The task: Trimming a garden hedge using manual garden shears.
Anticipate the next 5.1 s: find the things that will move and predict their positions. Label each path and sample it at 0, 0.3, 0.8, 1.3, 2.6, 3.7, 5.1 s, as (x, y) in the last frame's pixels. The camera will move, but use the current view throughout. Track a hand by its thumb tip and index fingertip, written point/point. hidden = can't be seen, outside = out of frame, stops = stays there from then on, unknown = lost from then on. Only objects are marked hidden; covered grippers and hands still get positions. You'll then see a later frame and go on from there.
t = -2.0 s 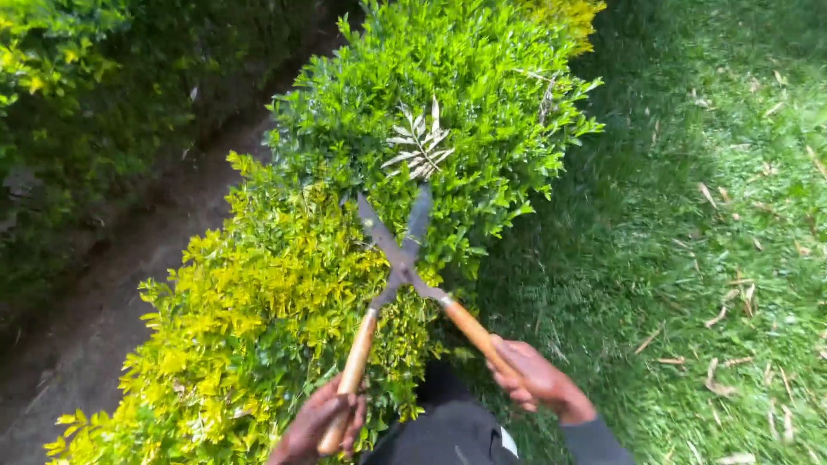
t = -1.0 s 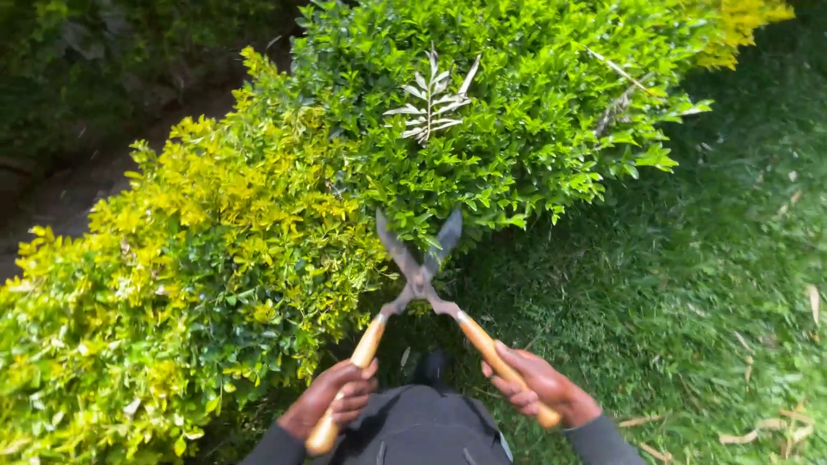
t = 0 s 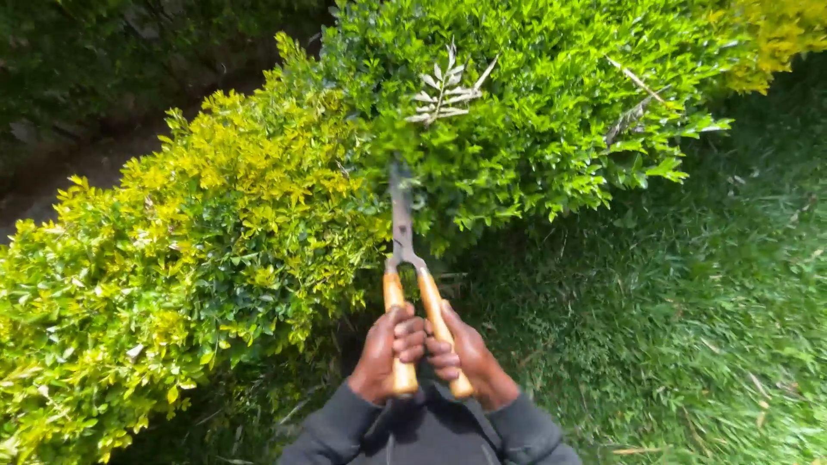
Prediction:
wooden-handled garden shears: (403, 235) (435, 259) (438, 255) (440, 255) (460, 256) (446, 257) (402, 214)
left hand: (412, 310)/(405, 317) (368, 331)/(375, 328) (379, 320)/(384, 319) (396, 322)/(393, 327) (402, 321)/(407, 320) (385, 326)/(393, 326) (380, 301)/(385, 301)
right hand: (443, 303)/(429, 330) (508, 330)/(498, 358) (495, 330)/(480, 356) (485, 335)/(468, 357) (507, 334)/(492, 361) (510, 328)/(500, 357) (460, 293)/(446, 319)

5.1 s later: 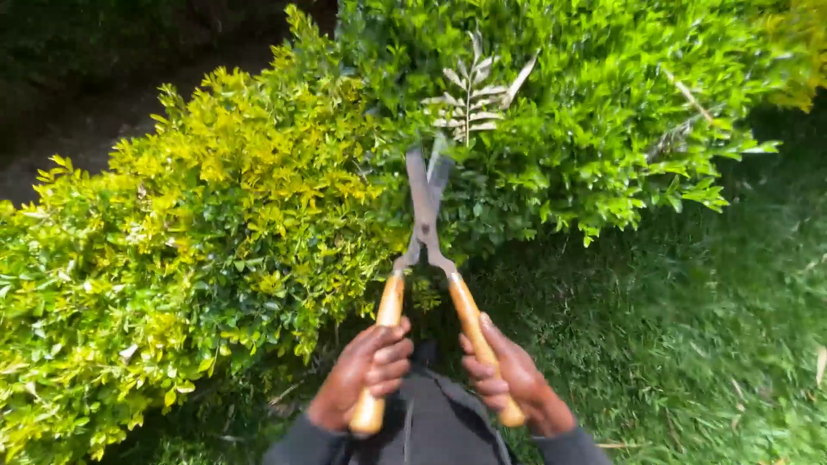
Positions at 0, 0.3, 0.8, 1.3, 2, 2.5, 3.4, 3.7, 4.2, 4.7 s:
wooden-handled garden shears: (425, 231) (412, 254) (400, 278) (404, 261) (407, 207) (405, 203) (402, 202) (416, 205) (451, 201) (454, 213)
left hand: (399, 329)/(405, 330) (366, 336)/(372, 336) (339, 377)/(349, 372) (349, 355)/(358, 351) (389, 280)/(389, 286) (383, 290)/(387, 298) (363, 271)/(367, 278) (326, 246)/(347, 272) (400, 252)/(411, 273) (384, 261)/(395, 285)
right hand: (482, 319)/(465, 347) (479, 328)/(471, 357) (480, 351)/(476, 385) (475, 336)/(468, 370) (445, 288)/(429, 312) (439, 292)/(422, 315) (443, 285)/(425, 309) (469, 295)/(452, 324) (464, 294)/(440, 312) (473, 310)/(450, 332)

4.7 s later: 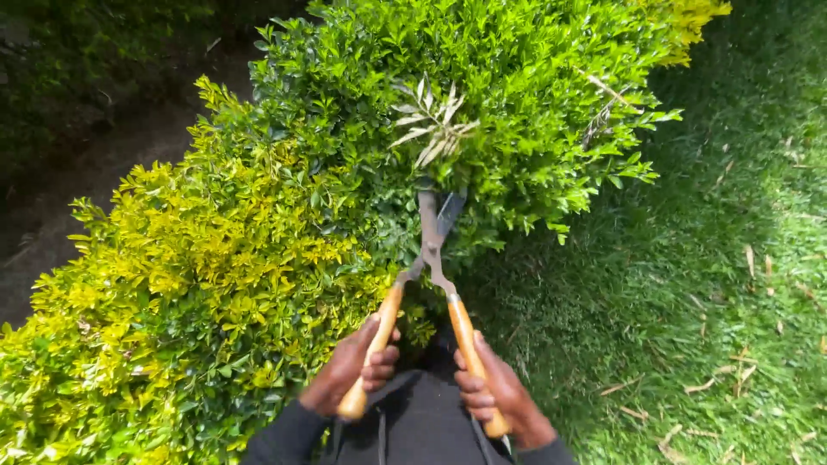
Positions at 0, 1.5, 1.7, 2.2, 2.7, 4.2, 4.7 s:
wooden-handled garden shears: (430, 249) (471, 245) (478, 257) (477, 229) (458, 233) (395, 229) (375, 234)
left hand: (378, 318)/(397, 338) (410, 314)/(428, 336) (412, 309)/(426, 333) (421, 289)/(435, 308) (410, 300)/(428, 319) (351, 328)/(379, 336) (372, 314)/(394, 320)
right hand: (477, 335)/(462, 365) (531, 326)/(522, 360) (542, 328)/(537, 359) (540, 296)/(533, 328) (518, 298)/(511, 325) (493, 273)/(494, 305) (443, 296)/(425, 328)

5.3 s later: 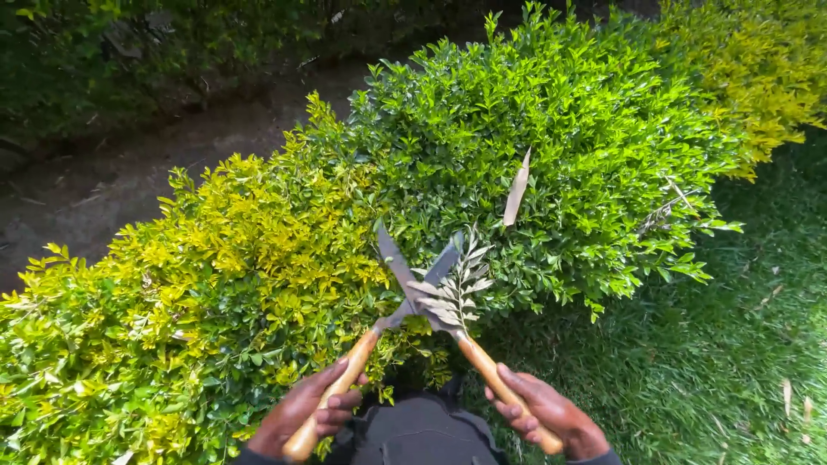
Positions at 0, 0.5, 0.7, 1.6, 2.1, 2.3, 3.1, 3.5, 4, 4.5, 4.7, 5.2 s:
wooden-handled garden shears: (419, 298) (444, 270) (464, 266) (478, 240) (505, 236) (491, 220) (491, 219) (463, 210) (456, 174) (439, 156) (449, 170) (446, 163)
left hand: (345, 362)/(364, 381) (368, 318)/(377, 338) (391, 296)/(399, 316) (430, 296)/(443, 312) (444, 289)/(457, 306) (476, 284)/(498, 300) (452, 301)/(476, 310) (453, 292)/(474, 300) (458, 247)/(479, 256) (438, 229)/(457, 237) (401, 240)/(424, 254) (395, 220)/(414, 233)
right hand: (499, 366)/(487, 396) (507, 360)/(487, 384) (519, 346)/(504, 370) (532, 316)/(521, 337) (582, 298)/(576, 325) (542, 284)/(526, 318) (574, 269)/(575, 295) (539, 267)/(535, 291) (513, 241)/(507, 265) (496, 221)/(488, 245) (528, 228)/(528, 252) (522, 219)/(518, 241)

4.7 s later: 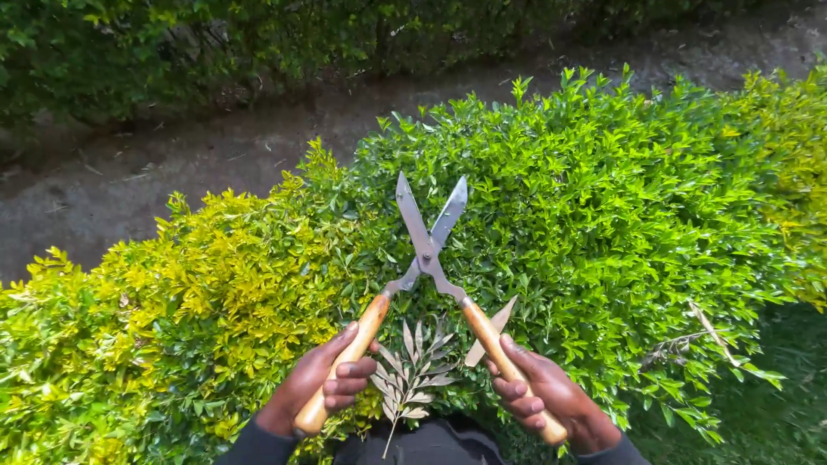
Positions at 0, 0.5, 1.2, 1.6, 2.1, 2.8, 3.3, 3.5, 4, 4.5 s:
wooden-handled garden shears: (426, 258) (425, 250) (435, 213) (434, 217) (436, 206) (398, 227) (396, 210) (388, 179) (401, 254) (407, 319)
left hand: (355, 328)/(376, 348) (355, 305)/(370, 324) (408, 269)/(423, 291) (366, 263)/(375, 283) (373, 245)/(381, 264) (325, 287)/(342, 306) (333, 263)/(346, 278) (366, 231)/(376, 250) (304, 320)/(320, 344) (336, 398)/(355, 416)
right hand: (501, 341)/(494, 369) (497, 328)/(486, 353) (470, 289)/(452, 310) (499, 298)/(488, 322) (497, 287)/(481, 309) (468, 302)/(458, 329) (465, 284)/(452, 307) (432, 237)/(424, 260) (494, 334)/(488, 364) (488, 388)/(487, 420)

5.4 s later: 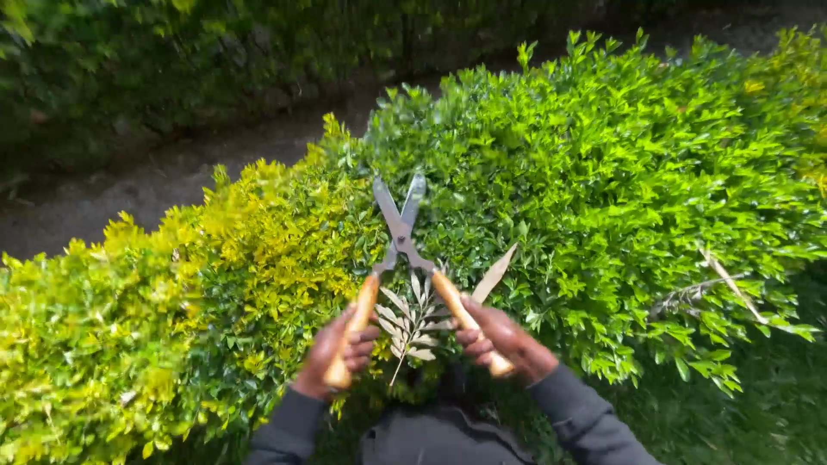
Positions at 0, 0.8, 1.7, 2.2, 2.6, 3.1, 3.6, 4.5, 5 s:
wooden-handled garden shears: (402, 242) (431, 260) (499, 293) (514, 279) (517, 260) (521, 247) (516, 231) (524, 203) (481, 214)
left hand: (353, 306)/(371, 314) (409, 344)/(431, 356) (406, 333)/(418, 357) (425, 314)/(434, 337) (435, 304)/(449, 326) (444, 288)/(454, 310) (443, 275)/(456, 295) (485, 260)/(498, 278) (428, 270)/(442, 288)
right hand: (464, 300)/(452, 319) (473, 340)/(459, 368) (557, 388)/(543, 420) (563, 383)/(541, 409) (557, 366)/(533, 388) (567, 353)/(539, 371) (561, 334)/(535, 349) (536, 295)/(510, 302) (516, 301)/(492, 312)

